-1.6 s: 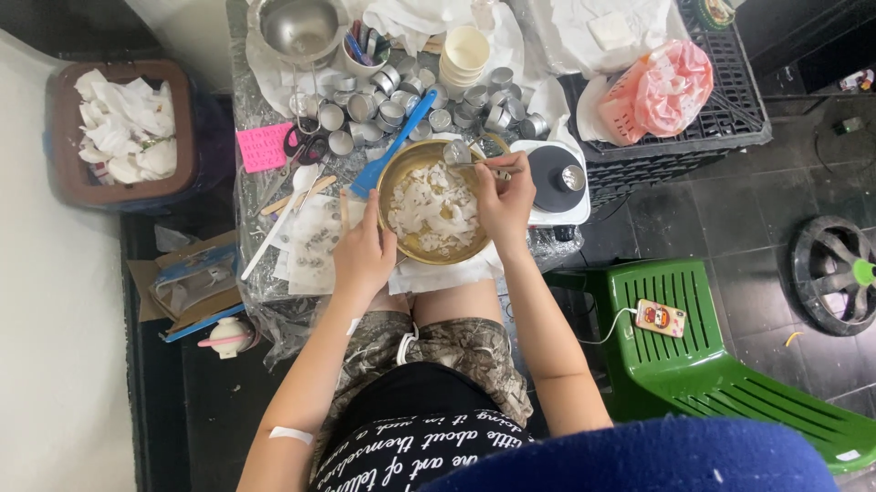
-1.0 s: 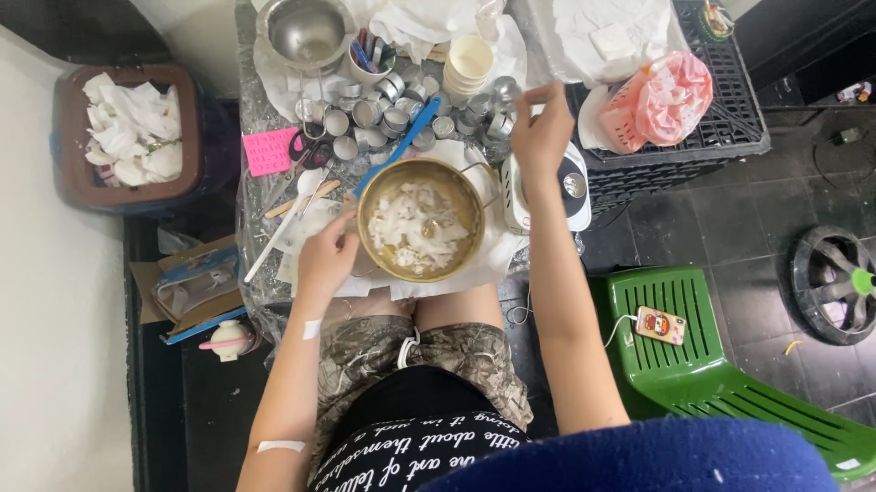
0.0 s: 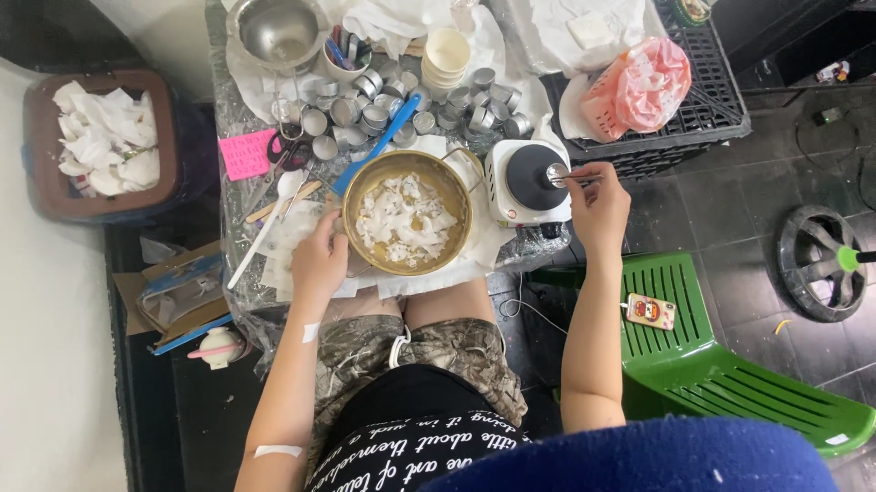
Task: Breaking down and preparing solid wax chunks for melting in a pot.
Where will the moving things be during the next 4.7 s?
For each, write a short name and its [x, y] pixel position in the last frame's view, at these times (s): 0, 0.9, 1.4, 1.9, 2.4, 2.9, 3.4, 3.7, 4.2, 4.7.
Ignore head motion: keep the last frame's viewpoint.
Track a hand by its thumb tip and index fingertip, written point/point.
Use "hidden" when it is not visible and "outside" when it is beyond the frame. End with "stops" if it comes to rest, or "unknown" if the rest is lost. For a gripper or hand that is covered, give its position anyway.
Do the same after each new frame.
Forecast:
metal tweezers: [579, 178] [569, 184] [452, 207] [448, 197] [455, 190] [455, 192] [463, 189] [453, 200] [526, 93] [510, 108]
small aluminum tealight cup: [556, 175] [550, 174] [423, 208] [415, 193] [430, 185] [433, 184] [443, 183] [428, 199] [502, 91] hidden
right hand: [567, 180]/[580, 174] [563, 187]/[573, 185] [447, 207]/[456, 206] [451, 194]/[449, 197] [467, 191]/[462, 195] [467, 188]/[458, 194] [474, 191]/[465, 197] [457, 199]/[471, 193] [517, 92]/[533, 90] [500, 106]/[513, 98]

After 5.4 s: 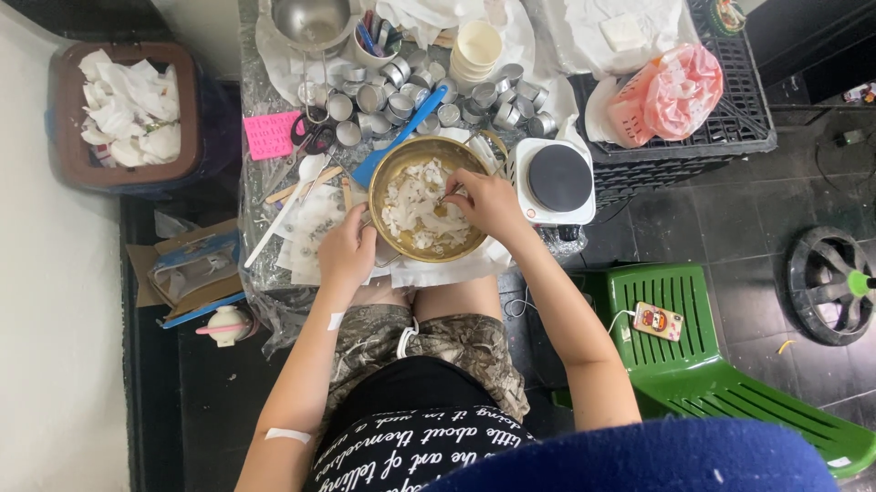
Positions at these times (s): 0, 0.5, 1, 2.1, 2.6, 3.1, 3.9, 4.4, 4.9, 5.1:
metal tweezers: [454, 195] [453, 196] [451, 192] [374, 182] [330, 201] [329, 208] [443, 181] [443, 184] [439, 176] [440, 169]
left hand: [369, 226]/[366, 206] [370, 227]/[367, 206] [369, 228]/[368, 207] [312, 238]/[307, 218] [303, 241]/[294, 213] [302, 241]/[295, 213] [330, 234]/[314, 203] stops
right hand: [446, 199]/[452, 188] [448, 202]/[452, 193] [445, 197]/[450, 186] [364, 182]/[376, 173] [322, 213]/[327, 199] [326, 215]/[331, 201] [440, 187]/[451, 173] [442, 190]/[451, 179] [439, 180]/[449, 172] [440, 173]/[453, 166]

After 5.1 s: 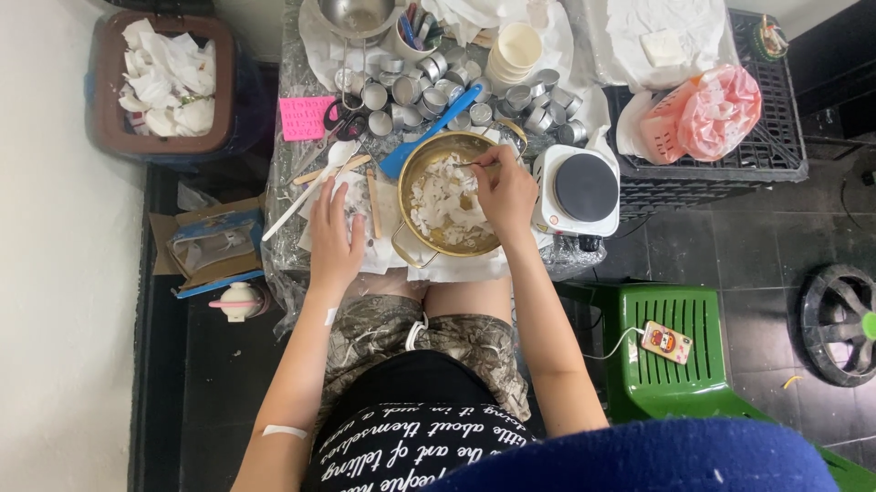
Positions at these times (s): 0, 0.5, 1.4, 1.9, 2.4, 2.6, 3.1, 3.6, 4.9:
gold pot with handles: [460, 194] [460, 194] [460, 194] [460, 194] [438, 181] [443, 187] [445, 196] [453, 197] [453, 197]
metal tweezers: [474, 164] [378, 180] [419, 176] [507, 201] [517, 231] [504, 222] hidden hidden hidden
left hand: [359, 215]/[344, 185] [304, 221]/[308, 187] [340, 215]/[334, 196] [395, 229]/[401, 197] [371, 232]/[373, 192] [381, 238]/[377, 190] [379, 241]/[377, 192] [406, 126]/[406, 89] [421, 212]/[439, 194]
right hand: [473, 168]/[487, 162] [373, 185]/[381, 172] [414, 181]/[425, 173] [520, 200]/[524, 206] [513, 223]/[520, 236] [499, 224]/[508, 231] [504, 228]/[510, 211] [493, 214]/[500, 199] [474, 192]/[463, 185]

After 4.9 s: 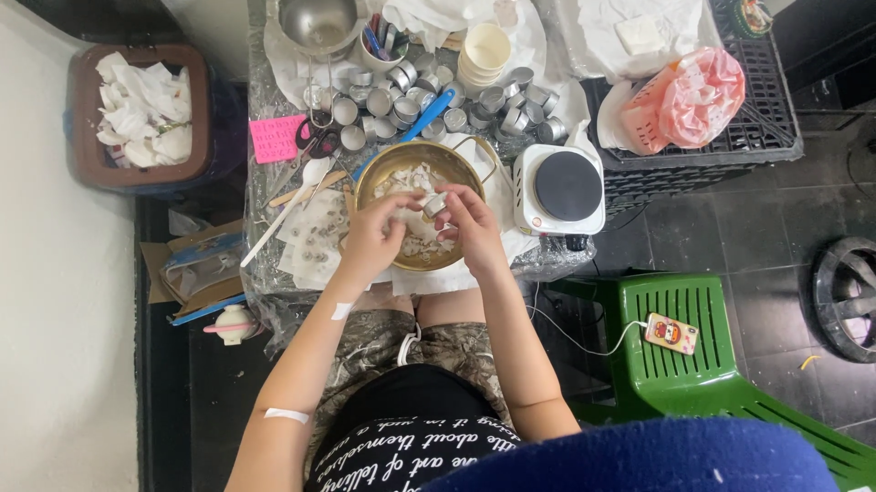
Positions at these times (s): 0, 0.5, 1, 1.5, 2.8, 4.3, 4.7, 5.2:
small aluminum tealight cup: [435, 205] [431, 205] [436, 210] [525, 214] [579, 187] stops
small aluminum tealight cup: [352, 138] [352, 138] [352, 138] [352, 138] [354, 142] [588, 149] [576, 161] [571, 162]
left hand: [401, 222]/[416, 203] [435, 215]/[423, 202] [406, 208]/[416, 204] [409, 222]/[410, 217] [361, 161]/[353, 150] [413, 245]/[411, 240] [412, 248]/[411, 243] [417, 256]/[415, 249]
right hand: [452, 198]/[442, 192] [447, 205]/[443, 215] [451, 206]/[445, 213] [497, 205]/[506, 197] [449, 242]/[449, 242] [579, 157]/[597, 142] [550, 164]/[570, 157] [503, 164]/[515, 157]

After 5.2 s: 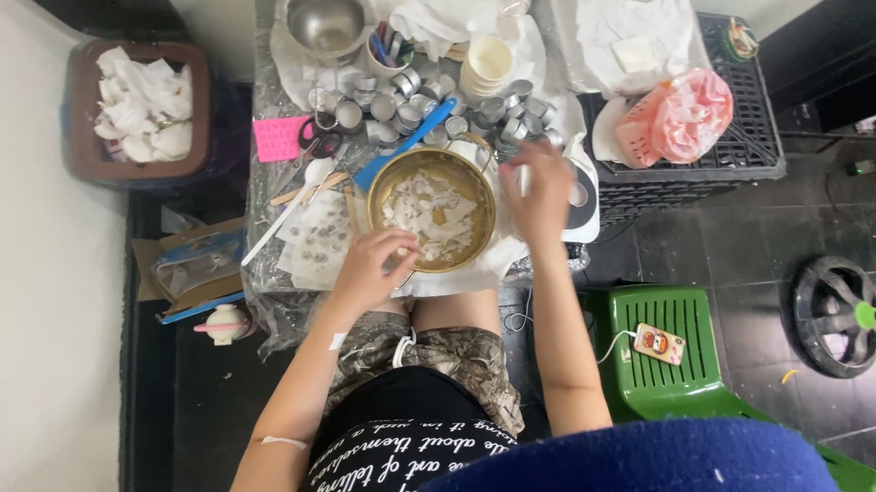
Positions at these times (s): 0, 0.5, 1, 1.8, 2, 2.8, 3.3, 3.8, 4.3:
blue silicone spatula: [407, 142] [407, 142] [404, 150] [495, 208] [474, 203] [487, 246] [471, 220] [463, 218] [501, 229]
left hand: [415, 258]/[413, 252] [338, 210]/[335, 198] [375, 181]/[367, 167] [404, 231]/[381, 194] [401, 233]/[388, 195] [378, 245]/[372, 222] [374, 228]/[371, 207] [385, 229]/[371, 206] [382, 221]/[361, 194]
right hand: [502, 170]/[514, 163] [436, 225]/[440, 216] [459, 224]/[460, 205] [508, 204]/[495, 204] [477, 207]/[470, 204] [491, 243]/[486, 251] [479, 217]/[473, 216] [466, 216]/[464, 215] [507, 220]/[504, 225]

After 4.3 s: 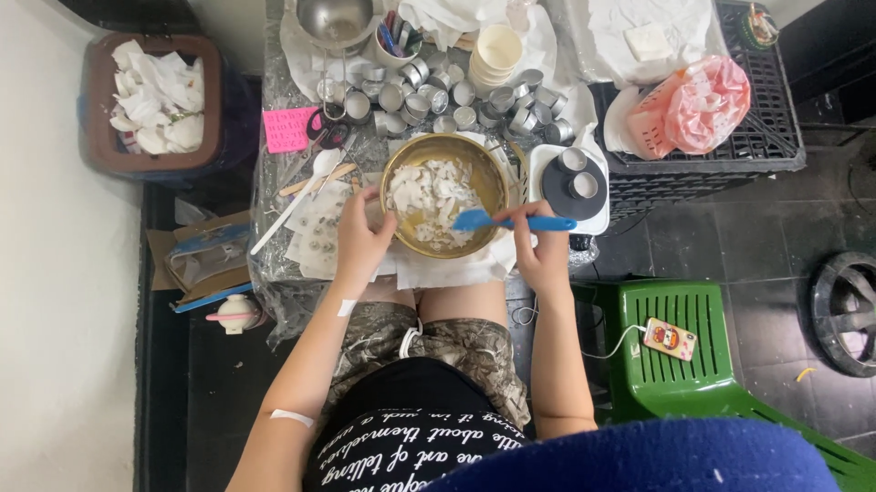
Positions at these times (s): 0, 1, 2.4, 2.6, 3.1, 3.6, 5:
blue silicone spatula: [513, 221] [500, 220] [490, 195] [486, 210] [495, 191] [471, 203] [429, 147]
right hand: [519, 213]/[515, 218] [503, 213]/[497, 215] [492, 190]/[490, 193] [490, 204]/[485, 207] [504, 184]/[495, 185] [475, 196]/[471, 198] [425, 143]/[425, 143]

